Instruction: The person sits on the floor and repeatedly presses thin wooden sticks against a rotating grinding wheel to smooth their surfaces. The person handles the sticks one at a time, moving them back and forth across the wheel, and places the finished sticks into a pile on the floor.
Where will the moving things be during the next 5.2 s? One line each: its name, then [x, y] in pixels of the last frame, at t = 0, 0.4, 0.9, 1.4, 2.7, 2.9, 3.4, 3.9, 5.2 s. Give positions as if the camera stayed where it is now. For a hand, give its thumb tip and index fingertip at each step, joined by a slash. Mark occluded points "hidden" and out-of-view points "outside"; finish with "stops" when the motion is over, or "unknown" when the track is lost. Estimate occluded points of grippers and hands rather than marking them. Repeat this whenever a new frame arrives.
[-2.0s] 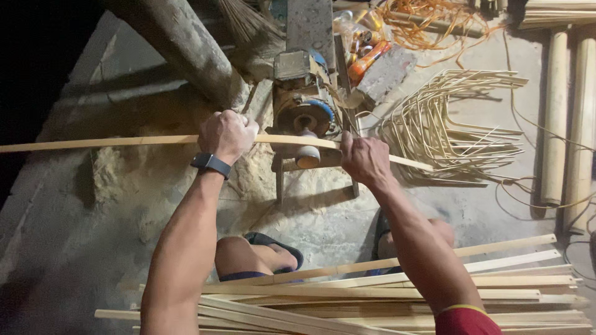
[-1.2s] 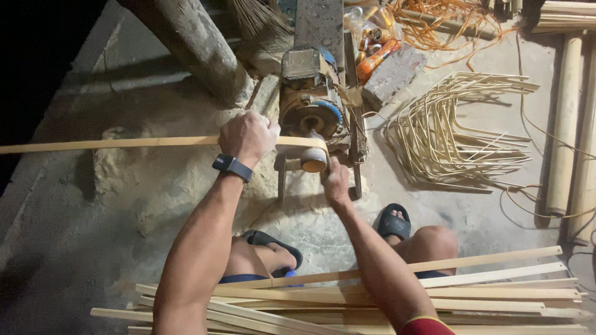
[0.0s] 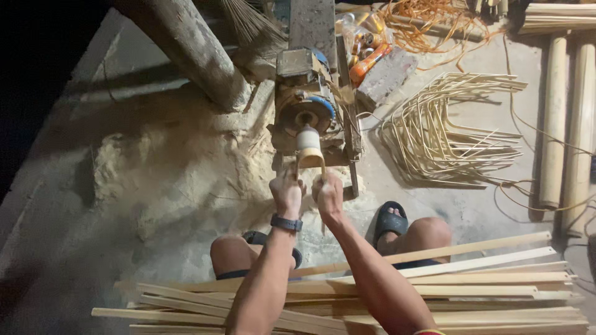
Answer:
thin bamboo strip: [296, 177] [298, 137] [295, 156] [255, 135] [239, 138] [250, 149] [272, 166] [290, 195] hidden
thin bamboo strip: [337, 267] [337, 267] [337, 267] [337, 267] [337, 267] [337, 267] [337, 267] [337, 267] [291, 198]
left hand: [288, 167]/[296, 169] [244, 156]/[253, 171] [171, 148]/[176, 152] [261, 116]/[254, 128] [276, 116]/[268, 127] [276, 122]/[272, 139] [283, 144]/[286, 154] [283, 165]/[295, 180] [276, 188]/[277, 189]
right hand: [330, 172]/[319, 186] [382, 149]/[397, 131] [363, 158]/[365, 161] [339, 132]/[348, 153] [313, 162]/[304, 168] [315, 164]/[304, 168] [323, 154]/[310, 164] [331, 171]/[320, 191] [396, 179]/[400, 192]

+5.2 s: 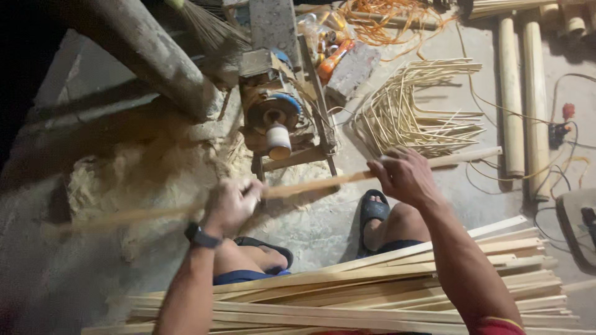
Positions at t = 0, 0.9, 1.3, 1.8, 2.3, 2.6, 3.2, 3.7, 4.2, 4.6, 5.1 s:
thin bamboo strip: [275, 192] [200, 141] [186, 151] [198, 162] [261, 179] [284, 185] [232, 96] [243, 142] [226, 139] [221, 144] [227, 150]
left hand: [260, 186]/[262, 187] [223, 125]/[218, 136] [228, 129]/[226, 139] [240, 133]/[239, 149] [268, 157]/[272, 170] [282, 181]/[285, 181] [226, 175]/[232, 174] [241, 132]/[229, 143] [236, 120]/[230, 132] [239, 120]/[235, 131] [248, 124]/[244, 134]
right hand: [371, 163]/[378, 174] [308, 127]/[322, 152] [313, 140]/[313, 157] [299, 156]/[287, 160] [306, 153]/[292, 164] [316, 162]/[308, 185] [349, 157]/[370, 124] [329, 142]/[343, 152] [320, 132]/[332, 152] [321, 145]/[319, 162] [303, 165]/[293, 174]

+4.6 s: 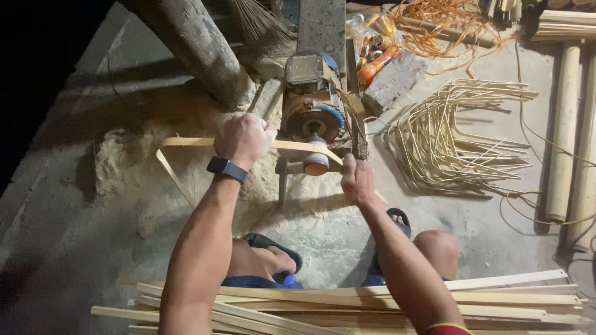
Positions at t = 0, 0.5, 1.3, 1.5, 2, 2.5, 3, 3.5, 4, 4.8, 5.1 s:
thin bamboo strip: [250, 143] [254, 149] [282, 184] [290, 198] [366, 214] hidden hidden hidden hidden hidden hidden
thin bamboo strip: [354, 291] [354, 291] [354, 291] [354, 291] [354, 291] [331, 284] [323, 242] [256, 158] [222, 139] [196, 135] [184, 136]
left hand: [272, 121]/[266, 132] [281, 126]/[274, 135] [291, 161]/[297, 171] [288, 175]/[294, 188] [353, 200]/[347, 198] [326, 284]/[321, 285] [314, 247]/[315, 242] [290, 141]/[275, 152] [260, 122]/[253, 132] [271, 122]/[266, 128] [278, 122]/[270, 132]
right hand: [350, 156]/[344, 172] [325, 172]/[315, 180] [324, 177]/[317, 188] [332, 179]/[324, 200] [389, 196]/[402, 197] [436, 183]/[443, 178] [394, 242]/[393, 233] [370, 148]/[375, 161] [352, 138]/[362, 162] [347, 157]/[343, 177] [335, 164]/[322, 174]

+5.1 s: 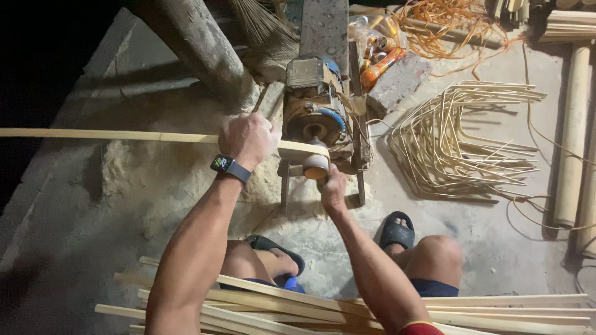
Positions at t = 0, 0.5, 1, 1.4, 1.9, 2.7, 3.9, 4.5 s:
thin bamboo strip: [182, 138] [208, 153] [269, 169] [285, 186] [304, 210] [280, 150] [249, 143] [247, 144]
left hand: [275, 124]/[268, 134] [278, 133]/[270, 151] [284, 149]/[284, 161] [300, 162]/[301, 172] [303, 185]/[306, 186] [245, 144]/[246, 163] [273, 126]/[265, 134] [282, 125]/[276, 135]
right hand: [334, 166]/[321, 175] [326, 169]/[313, 179] [331, 166]/[315, 168] [336, 167]/[324, 183] [348, 173]/[341, 196] [368, 170]/[383, 178] [347, 157]/[344, 173] [323, 172]/[312, 175]

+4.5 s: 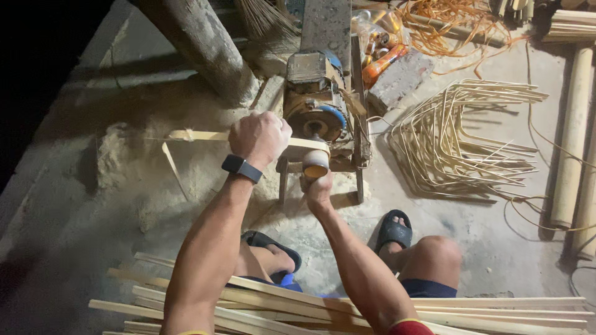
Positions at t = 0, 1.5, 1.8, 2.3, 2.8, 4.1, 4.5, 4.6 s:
thin bamboo strip: [247, 138] [289, 199] [289, 204] [342, 194] [485, 166] hidden hidden hidden
thin bamboo strip: [340, 305] [340, 305] [340, 305] [340, 305] [339, 304] [220, 136] [203, 141] [203, 144]
left hand: [282, 120]/[276, 129] [283, 171]/[295, 189] [283, 172]/[292, 187] [328, 181]/[325, 181] [316, 306]/[314, 297] [270, 122]/[261, 129] [275, 124]/[267, 137] [277, 123]/[268, 136]
right hand: [321, 167]/[310, 170] [337, 174]/[330, 196] [340, 172]/[328, 193] [382, 181]/[380, 183] [468, 173]/[506, 165] [350, 142]/[360, 163] [352, 150]/[347, 173] [350, 153]/[345, 172]

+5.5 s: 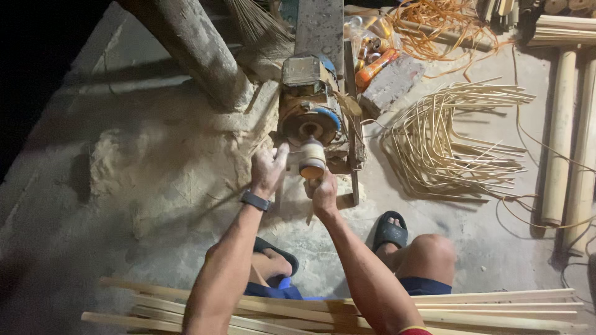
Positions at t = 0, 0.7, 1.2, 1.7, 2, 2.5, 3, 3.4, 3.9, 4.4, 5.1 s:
thin bamboo strip: [259, 177] [293, 199] [148, 112] [261, 157] [250, 153] [243, 152] [245, 156] [251, 157] [269, 175] [293, 203] [496, 171]
left hand: [286, 143]/[281, 164] [286, 174]/[297, 186] [186, 163]/[205, 184] [275, 135]/[254, 149] [258, 131]/[246, 151] [258, 130]/[254, 141] [270, 133]/[266, 145] [277, 132]/[270, 145] [285, 147]/[283, 166] [287, 173]/[295, 190] [340, 298]/[324, 275]
right hand: [326, 169]/[317, 180] [334, 178]/[324, 202] [371, 198]/[381, 174] [359, 166]/[369, 175] [357, 150]/[368, 173] [355, 161]/[355, 178] [329, 176]/[323, 190] [310, 179]/[305, 192] [320, 181]/[312, 193] [333, 194]/[325, 210] [472, 167]/[489, 174]

